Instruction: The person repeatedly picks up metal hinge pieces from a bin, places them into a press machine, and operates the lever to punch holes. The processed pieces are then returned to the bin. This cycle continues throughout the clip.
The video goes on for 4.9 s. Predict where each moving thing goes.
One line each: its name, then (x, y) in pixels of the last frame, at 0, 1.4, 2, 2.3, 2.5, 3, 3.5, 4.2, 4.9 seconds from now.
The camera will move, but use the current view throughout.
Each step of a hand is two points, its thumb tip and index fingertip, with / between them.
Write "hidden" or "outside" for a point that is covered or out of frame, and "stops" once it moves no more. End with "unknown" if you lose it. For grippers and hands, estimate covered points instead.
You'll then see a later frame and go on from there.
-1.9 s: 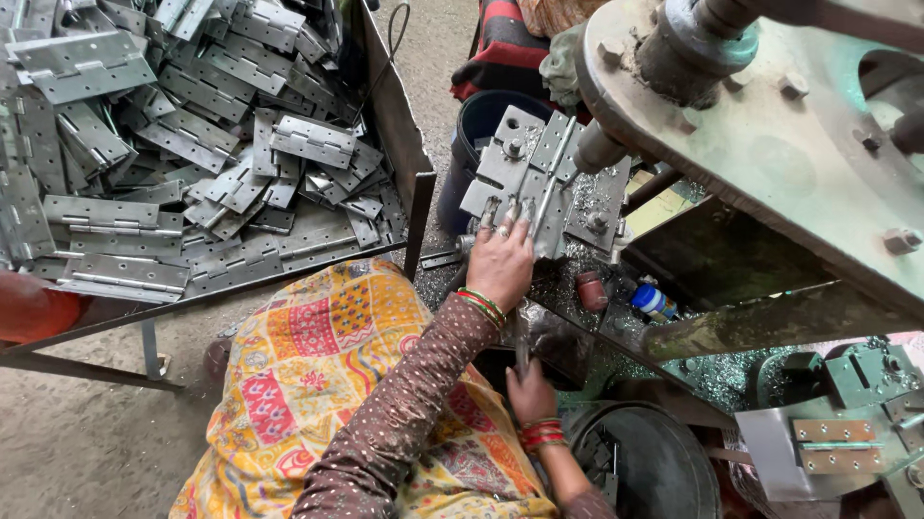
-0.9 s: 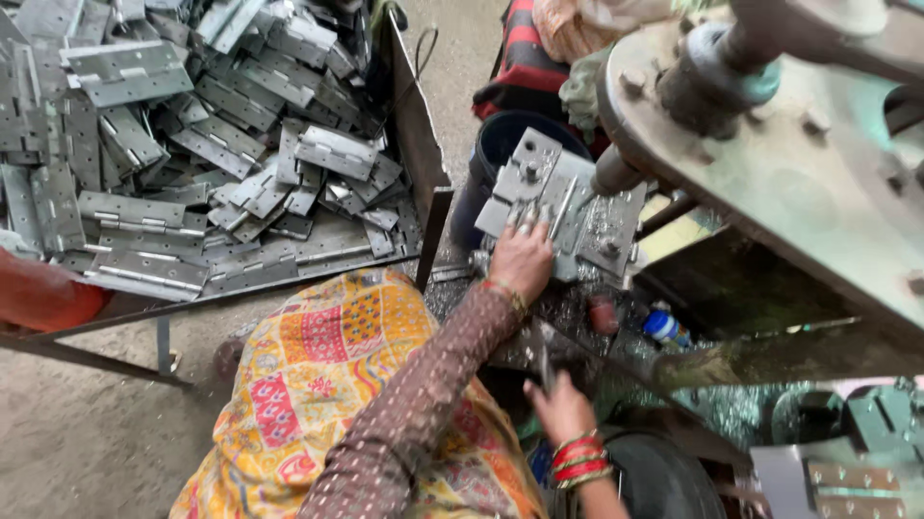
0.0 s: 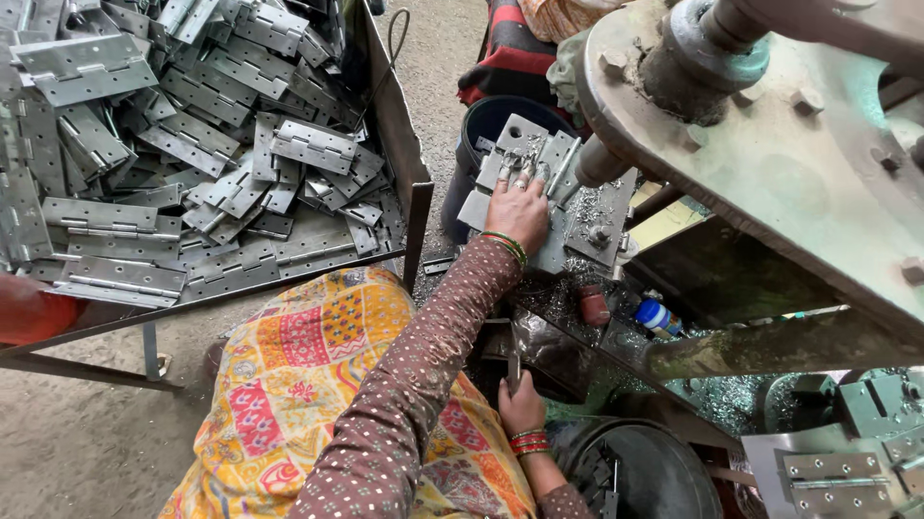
steel butt hinge: (552, 166) (522, 222) (538, 232) (536, 236) (542, 214) (542, 217) (554, 191) (560, 173) (560, 166)
metal press lever handle: (514, 360) (541, 349) (521, 361) (519, 362) (532, 350) (525, 365) (520, 358) (526, 357) (565, 355)
left hand: (539, 210)/(536, 206) (525, 238)/(498, 200) (532, 251)/(526, 237) (528, 261)/(523, 246) (533, 242)/(530, 229) (532, 247)/(526, 238) (536, 242)/(533, 230) (545, 224)/(538, 223) (321, 189)/(324, 155)
right hand: (504, 381)/(519, 378) (527, 376)/(550, 378) (510, 380)/(526, 379) (509, 385)/(524, 379) (519, 382)/(536, 383) (513, 387)/(530, 387) (506, 385)/(522, 385) (513, 383)/(528, 381) (546, 383)/(564, 385)

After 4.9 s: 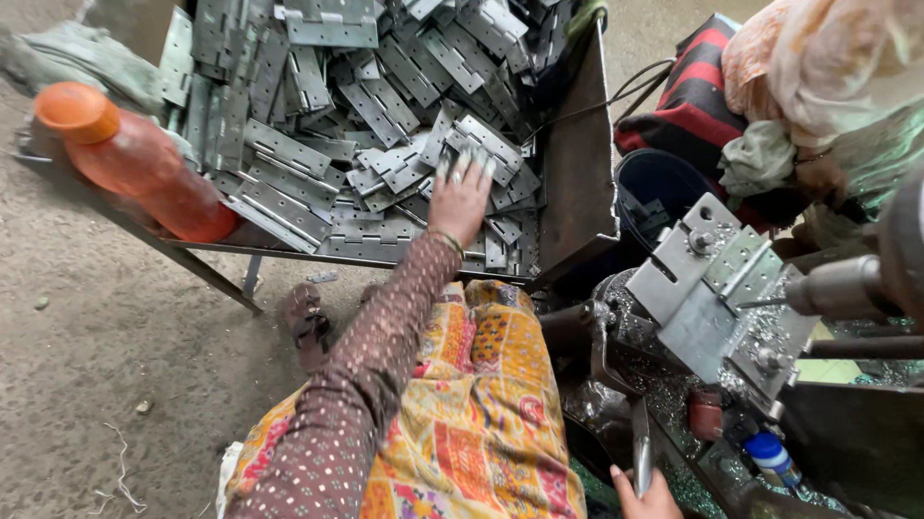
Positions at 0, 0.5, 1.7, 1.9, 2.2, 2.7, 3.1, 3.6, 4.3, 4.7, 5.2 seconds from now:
steel butt hinge: (484, 148) (501, 148) (558, 264) (693, 302) (727, 361) (725, 327) (719, 337) (727, 307) (747, 290) (749, 271) (721, 331)
metal press lever handle: (641, 444) (644, 458) (625, 432) (627, 431) (623, 429) (609, 427) (602, 432) (593, 425) (592, 428) (585, 421) (618, 427)
left hand: (473, 189)/(490, 158) (487, 154)/(493, 139) (524, 240)/(527, 211) (636, 274)/(649, 242) (688, 381)/(677, 332) (697, 350)/(684, 312) (678, 347)/(669, 322) (671, 330)/(666, 314) (687, 314)/(685, 300) (695, 288)/(692, 279) (667, 352)/(668, 337)
right hand: (611, 463)/(627, 473) (615, 476)/(629, 484) (601, 454)/(628, 464) (605, 452)/(630, 461) (604, 451)/(631, 461) (588, 446)/(606, 454) (586, 445)/(607, 454) (569, 442)/(584, 450) (573, 445)/(589, 449) (568, 439)/(583, 448) (598, 449)/(616, 460)

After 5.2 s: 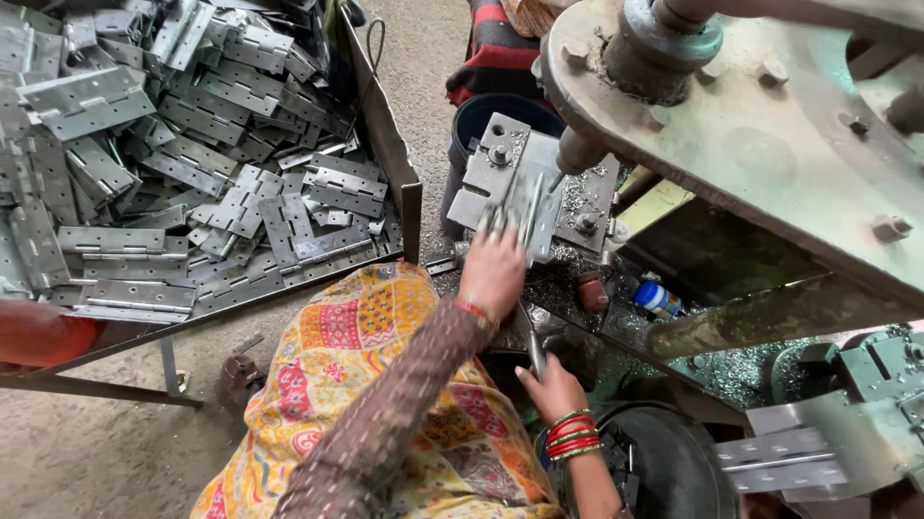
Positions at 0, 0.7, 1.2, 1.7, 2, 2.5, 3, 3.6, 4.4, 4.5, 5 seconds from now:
steel butt hinge: (523, 216) (505, 213) (543, 242) (527, 237) (526, 220) (524, 209) (530, 219) (527, 199) (535, 172) (534, 169) (554, 173)
left hand: (517, 257)/(516, 245) (545, 227)/(539, 197) (533, 266)/(520, 236) (525, 262)/(513, 246) (522, 244)/(515, 224) (517, 239)/(510, 224) (524, 244)/(515, 230) (516, 240)/(513, 230) (522, 220)/(521, 213) (522, 213)/(520, 210) (507, 236)/(509, 218)

